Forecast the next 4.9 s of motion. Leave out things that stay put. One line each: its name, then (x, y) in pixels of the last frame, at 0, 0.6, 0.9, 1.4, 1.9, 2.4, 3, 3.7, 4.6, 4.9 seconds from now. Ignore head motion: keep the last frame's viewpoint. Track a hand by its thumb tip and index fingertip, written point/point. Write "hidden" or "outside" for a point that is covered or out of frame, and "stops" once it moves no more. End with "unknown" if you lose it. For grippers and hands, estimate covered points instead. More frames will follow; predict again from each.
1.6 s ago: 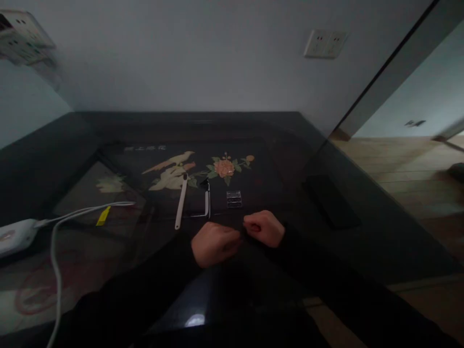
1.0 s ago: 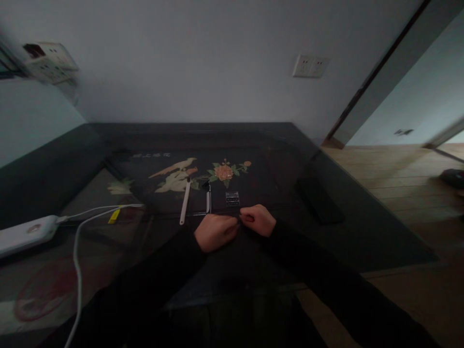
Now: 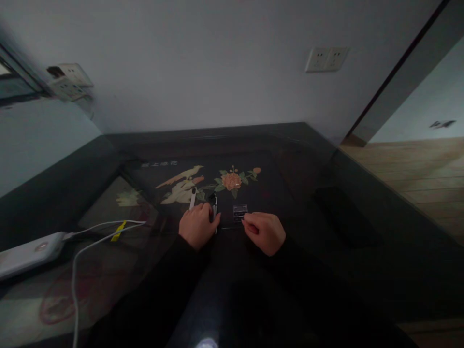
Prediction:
silver and black razor handle: (215, 212) (225, 210) (229, 214) (228, 218) (226, 217) (229, 219) (232, 217) (230, 216) (229, 217) (217, 204)
razor cartridge with green strip: (212, 198) (231, 187) (239, 194) (246, 207) (248, 206) (248, 208) (251, 211) (252, 212) (252, 213) (254, 207)
left hand: (218, 214)/(212, 217) (236, 215)/(225, 212) (233, 214)/(233, 204) (233, 222)/(232, 203) (230, 219)/(234, 204) (229, 222)/(239, 205) (225, 224)/(240, 207) (227, 224)/(235, 206) (227, 223)/(230, 211) (219, 206)/(220, 201)
right hand: (247, 224)/(255, 231) (253, 215)/(264, 222) (250, 218)/(261, 226) (244, 217)/(253, 217) (243, 215)/(242, 204) (244, 220)/(243, 204) (245, 224)/(245, 205) (247, 224)/(245, 204) (248, 225)/(244, 204) (248, 216)/(247, 200)

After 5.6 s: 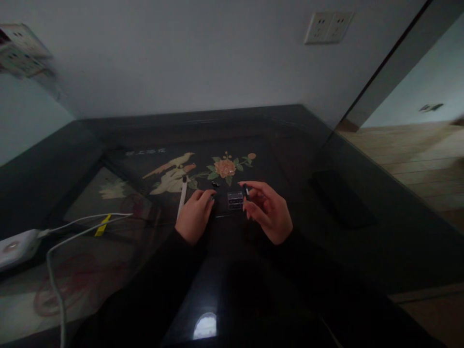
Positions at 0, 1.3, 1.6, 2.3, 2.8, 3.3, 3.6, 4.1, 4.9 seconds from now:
silver and black razor handle: (212, 192) (208, 209) (208, 209) (208, 209) (208, 209) (208, 209) (208, 209) (208, 209) (209, 204)
razor cartridge with green strip: (246, 192) (235, 200) (233, 205) (228, 204) (229, 207) (230, 208) (233, 212) (236, 219) (239, 202)
left hand: (212, 201)/(216, 194) (221, 203)/(228, 196) (226, 209)/(233, 202) (226, 208)/(227, 201) (229, 210)/(231, 202) (229, 210)/(232, 204) (231, 214)/(235, 208) (234, 220)/(238, 214) (212, 194)/(214, 184)
right hand: (242, 202)/(240, 187) (230, 211)/(230, 195) (227, 216)/(228, 204) (235, 200)/(236, 210) (233, 204)/(240, 210) (234, 204)/(236, 206) (240, 211)/(227, 219) (243, 220)/(229, 224) (245, 206)/(228, 203)

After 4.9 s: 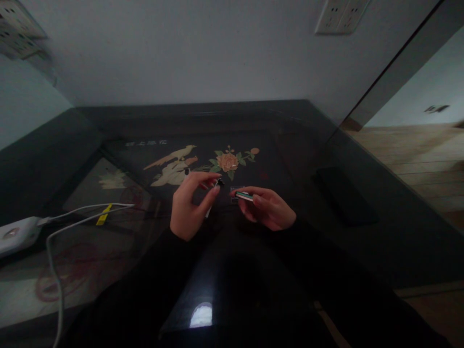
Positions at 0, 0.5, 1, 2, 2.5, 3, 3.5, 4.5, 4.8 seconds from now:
razor cartridge with green strip: (244, 195) (249, 190) (253, 181) (262, 179) stops
white toothbrush: (184, 196) (184, 197) (207, 172) (242, 194) (240, 192) (239, 191) (238, 191) (245, 198) (243, 197)
left hand: (216, 186)/(219, 176) (189, 191)/(180, 197) (211, 182)/(212, 177) (238, 217)/(243, 189) (236, 214)/(240, 188) (237, 214)/(238, 190) (236, 211)/(237, 189) (241, 218)/(247, 195) (240, 215)/(244, 193)
right hand: (251, 199)/(232, 196) (255, 191)/(238, 188) (257, 183)/(243, 180) (266, 177)/(253, 177) (268, 177)/(254, 178) (267, 178)/(253, 179) (269, 177)/(253, 176) (263, 177)/(249, 174) (264, 178)/(250, 177)

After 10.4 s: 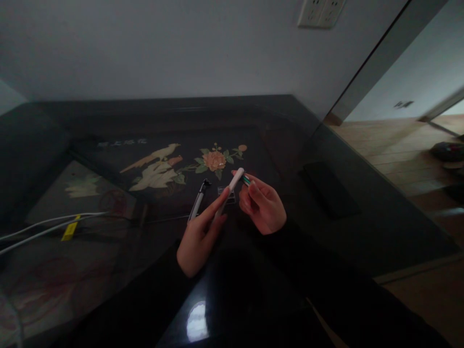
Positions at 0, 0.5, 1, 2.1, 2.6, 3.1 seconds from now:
left hand: (225, 217)/(226, 189) (228, 220)/(232, 193) (227, 220)/(231, 193) (230, 223)/(234, 196) (225, 217)/(227, 190) (223, 215)/(226, 190)

